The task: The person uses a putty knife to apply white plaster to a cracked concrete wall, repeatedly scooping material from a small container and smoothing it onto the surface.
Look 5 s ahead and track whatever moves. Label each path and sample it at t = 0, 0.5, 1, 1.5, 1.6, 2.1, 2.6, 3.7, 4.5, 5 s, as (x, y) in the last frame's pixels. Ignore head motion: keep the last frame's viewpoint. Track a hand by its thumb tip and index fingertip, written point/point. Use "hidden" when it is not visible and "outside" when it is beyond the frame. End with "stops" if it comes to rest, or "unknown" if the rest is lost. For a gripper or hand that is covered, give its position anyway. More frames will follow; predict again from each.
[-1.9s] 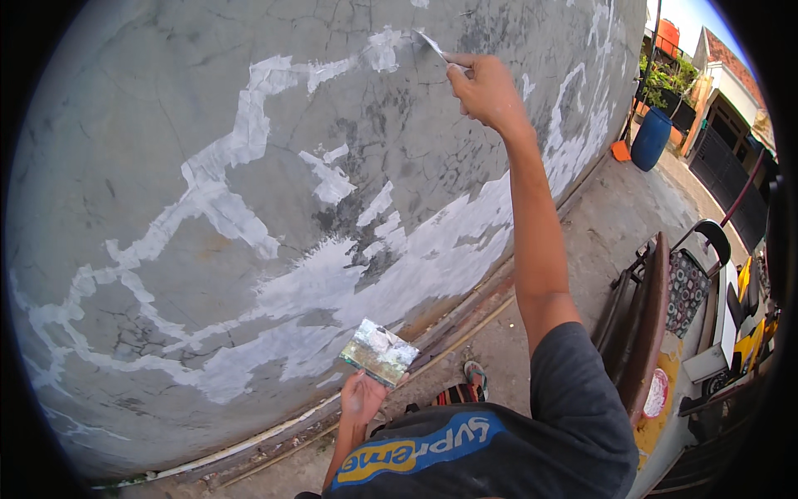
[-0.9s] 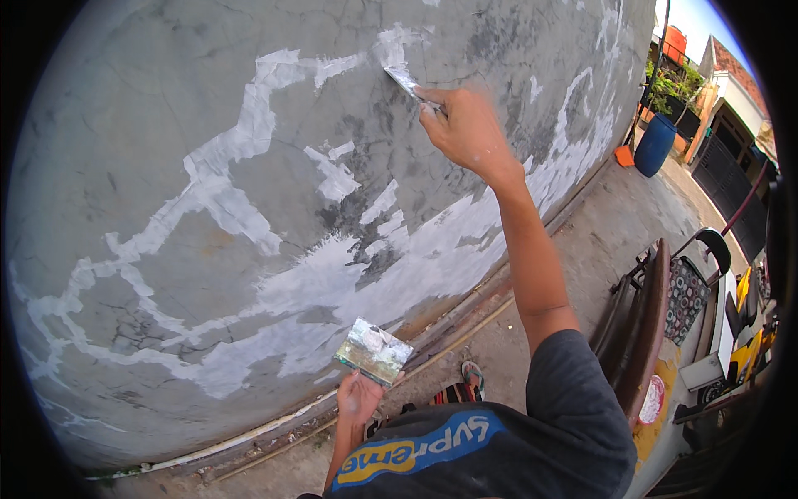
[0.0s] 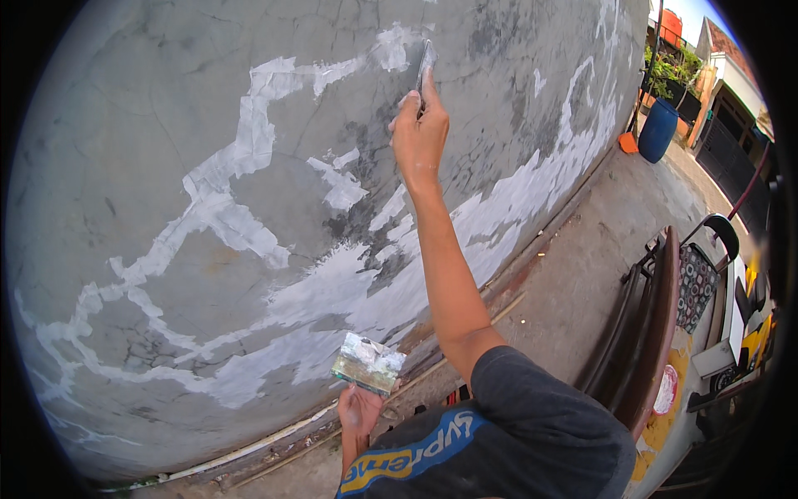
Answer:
narrow putty knife with wooden handle: (421, 82) (409, 116) (446, 72) (444, 85) (433, 93) (398, 96) (434, 97) (455, 93) (455, 110) (447, 128)
wide metal scraper loaded with plaster: (368, 364) (378, 360) (401, 364) (418, 358) (415, 362) (365, 378) (394, 371) stops
left hand: (351, 385)/(366, 359) (357, 377)/(375, 353) (383, 383)/(396, 356) (401, 381)/(413, 350) (398, 385)/(409, 354) (344, 397)/(358, 370) (370, 389)/(387, 360) (370, 387)/(388, 357) unknown
right hand: (411, 97)/(427, 72) (408, 119)/(417, 91) (446, 92)/(440, 64) (443, 99)/(446, 74) (429, 104)/(438, 81) (387, 100)/(419, 84) (429, 97)/(440, 79) (449, 91)/(445, 78) (447, 110)/(442, 90) (443, 131)/(444, 103)

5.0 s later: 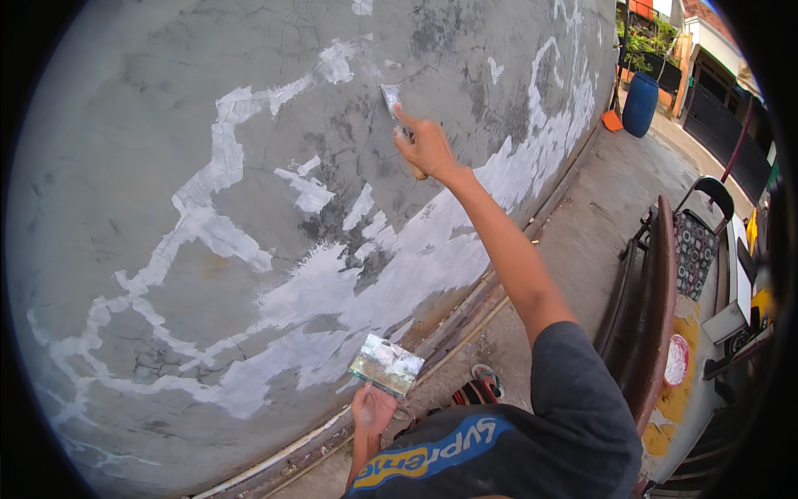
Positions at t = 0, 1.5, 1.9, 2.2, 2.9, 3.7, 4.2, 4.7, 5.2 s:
narrow putty knife with wooden handle: (403, 127) (414, 79) (443, 176) (445, 298) (532, 298) (571, 280) (560, 291) (540, 296) (550, 303)
wide metal scraper loaded with plaster: (387, 366) (401, 355) (391, 346) (400, 327) (477, 309) (514, 298) (520, 301) (509, 304) (486, 311)
left hand: (368, 384)/(380, 361) (379, 373)/(396, 352) (381, 353)/(379, 333) (384, 334)/(387, 312) (462, 314)/(462, 298) (501, 305)/(504, 294) (509, 308)/(512, 298) (497, 310)/(506, 299) (474, 321)/(467, 304)
right hand: (398, 130)/(397, 105) (413, 85)/(408, 69) (452, 174)/(427, 159) (453, 301)/(434, 285) (537, 307)/(525, 295) (579, 268)/(563, 279) (563, 277)/(562, 298) (544, 288)/(548, 306) (550, 304)/(553, 309)

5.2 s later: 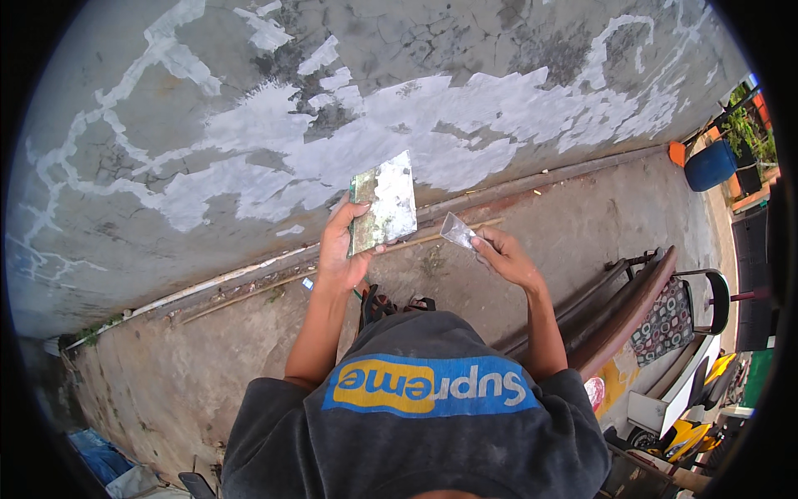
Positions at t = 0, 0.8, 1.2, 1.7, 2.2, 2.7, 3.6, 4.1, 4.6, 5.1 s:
narrow putty knife with wooden handle: (474, 243) (475, 227) (473, 230) (472, 240) (486, 207) (458, 96) outside outside outside outside
wide metal scraper loaded with plaster: (383, 203) (408, 229) (410, 228) (409, 229) (396, 225) (341, 218) (307, 205) (323, 203) (317, 205) (324, 201)
left hand: (360, 205)/(372, 186) (392, 220)/(395, 193) (395, 218)/(401, 200) (396, 222)/(404, 215) (381, 220)/(382, 203) (328, 221)/(331, 207) (298, 205)/(306, 203) (311, 203)/(324, 199) (308, 206)/(319, 204) (315, 202)/(322, 200)
right hand: (472, 244)/(475, 252) (496, 235)/(486, 222) (494, 236)/(482, 222) (486, 241)/(479, 232) (494, 208)/(482, 198) (462, 101)/(456, 85) outside (425, 5)/outside outside outside

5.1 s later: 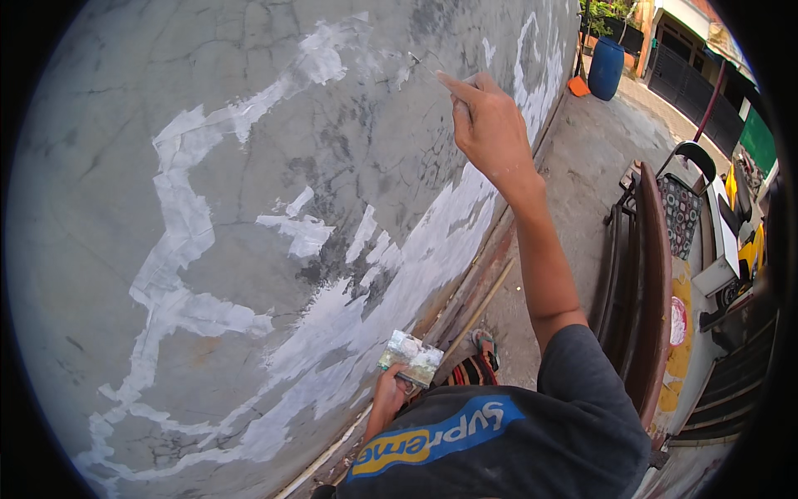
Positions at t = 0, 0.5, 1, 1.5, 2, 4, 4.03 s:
narrow putty knife with wooden handle: (445, 82) (432, 112) (438, 114) (408, 96) (425, 84) (423, 54) (427, 54)
wide metal scraper loaded with plaster: (410, 358) (402, 364) (407, 359) (409, 360) (413, 358) (457, 323) (457, 324)
left hand: (403, 365)/(407, 358) (395, 372)/(398, 361) (399, 365)/(402, 360) (401, 365)/(403, 358) (404, 365)/(405, 357) (451, 331)/(448, 321) (451, 332)/(447, 322)
right hand: (457, 109)/(437, 82) (458, 125)/(434, 104) (461, 127)/(437, 106) (420, 122)/(402, 91) (438, 103)/(423, 72) (457, 55)/(424, 54) (459, 56)/(426, 55)

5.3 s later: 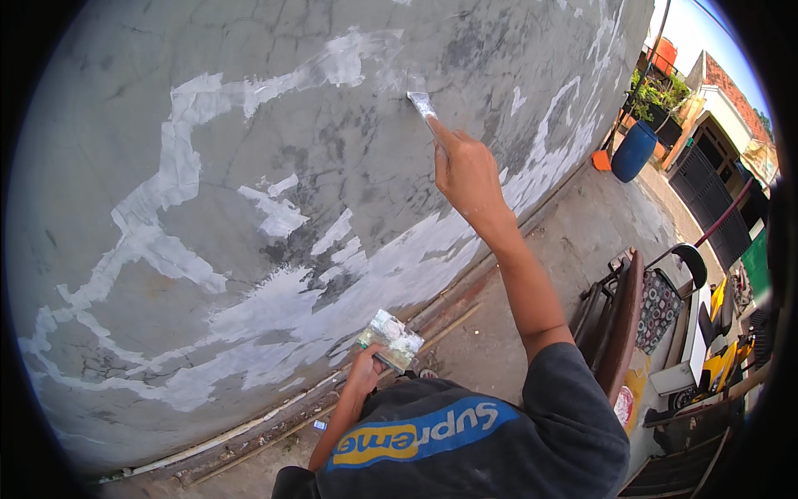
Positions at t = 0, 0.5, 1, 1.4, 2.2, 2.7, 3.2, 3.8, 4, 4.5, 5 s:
narrow putty knife with wooden handle: (433, 125) (424, 131) (441, 119) (409, 137) (409, 156) (408, 162) (419, 163) (396, 158) (418, 131) (405, 124) (394, 121)
wide metal scraper loaded with plaster: (390, 341) (386, 343) (393, 338) (387, 342) (385, 341) (387, 339) (388, 336) (385, 336) (386, 334) (373, 342) (362, 352)
left hand: (382, 344)/(387, 337) (378, 347)/(383, 339) (383, 342)/(387, 333) (376, 345)/(380, 336) (377, 344)/(381, 336) (378, 343)/(383, 335) (379, 339)/(383, 331) (374, 338)/(379, 330) (376, 337)/(381, 329) (365, 347)/(370, 338) (351, 354)/(357, 347)
right hand: (442, 147)/(433, 121) (426, 157)/(424, 126) (447, 139)/(439, 113) (404, 162)/(408, 125) (419, 171)/(410, 137) (407, 182)/(409, 147) (423, 179)/(415, 147) (397, 180)/(398, 143) (420, 160)/(418, 123) (406, 150)/(405, 118) (381, 140)/(402, 113)

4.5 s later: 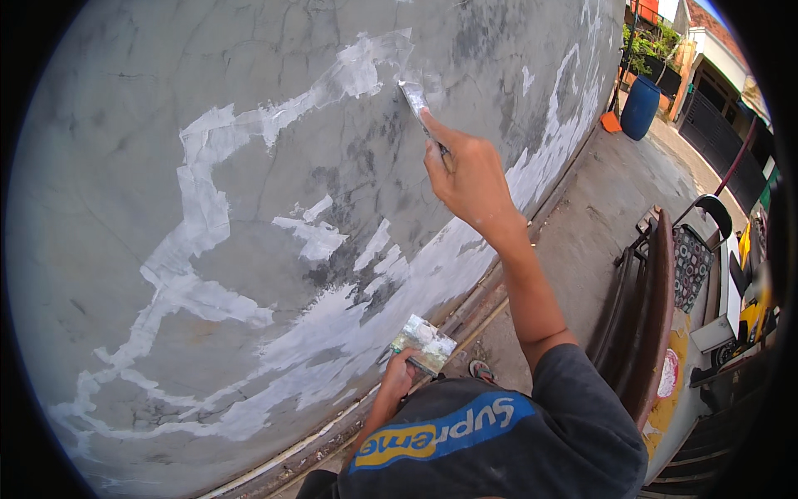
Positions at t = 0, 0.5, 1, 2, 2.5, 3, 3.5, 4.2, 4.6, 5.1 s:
narrow putty knife with wooden handle: (428, 125) (415, 123) (453, 125) (432, 124) (417, 137) (439, 120) (436, 138) (444, 291) (494, 267) (515, 204)
wide metal scraper loaded with plaster: (423, 344) (413, 355) (421, 350) (422, 352) (414, 351) (424, 351) (420, 349) (409, 349) (427, 341) (449, 335)
left hand: (415, 350)/(419, 341) (403, 360)/(407, 351) (409, 355)/(418, 347) (412, 355)/(418, 346) (404, 354)/(411, 347) (414, 353)/(421, 345) (410, 352)/(418, 344) (399, 353)/(404, 344) (414, 345)/(417, 333) (416, 340)/(431, 321)
right hand: (434, 151)/(425, 119) (405, 145)/(421, 113) (452, 146)/(452, 117) (431, 138)/(432, 114) (406, 159)/(415, 129) (441, 135)/(441, 111) (437, 156)/(440, 128) (447, 290)/(434, 275) (501, 257)/(478, 251) (519, 195)/(504, 182)

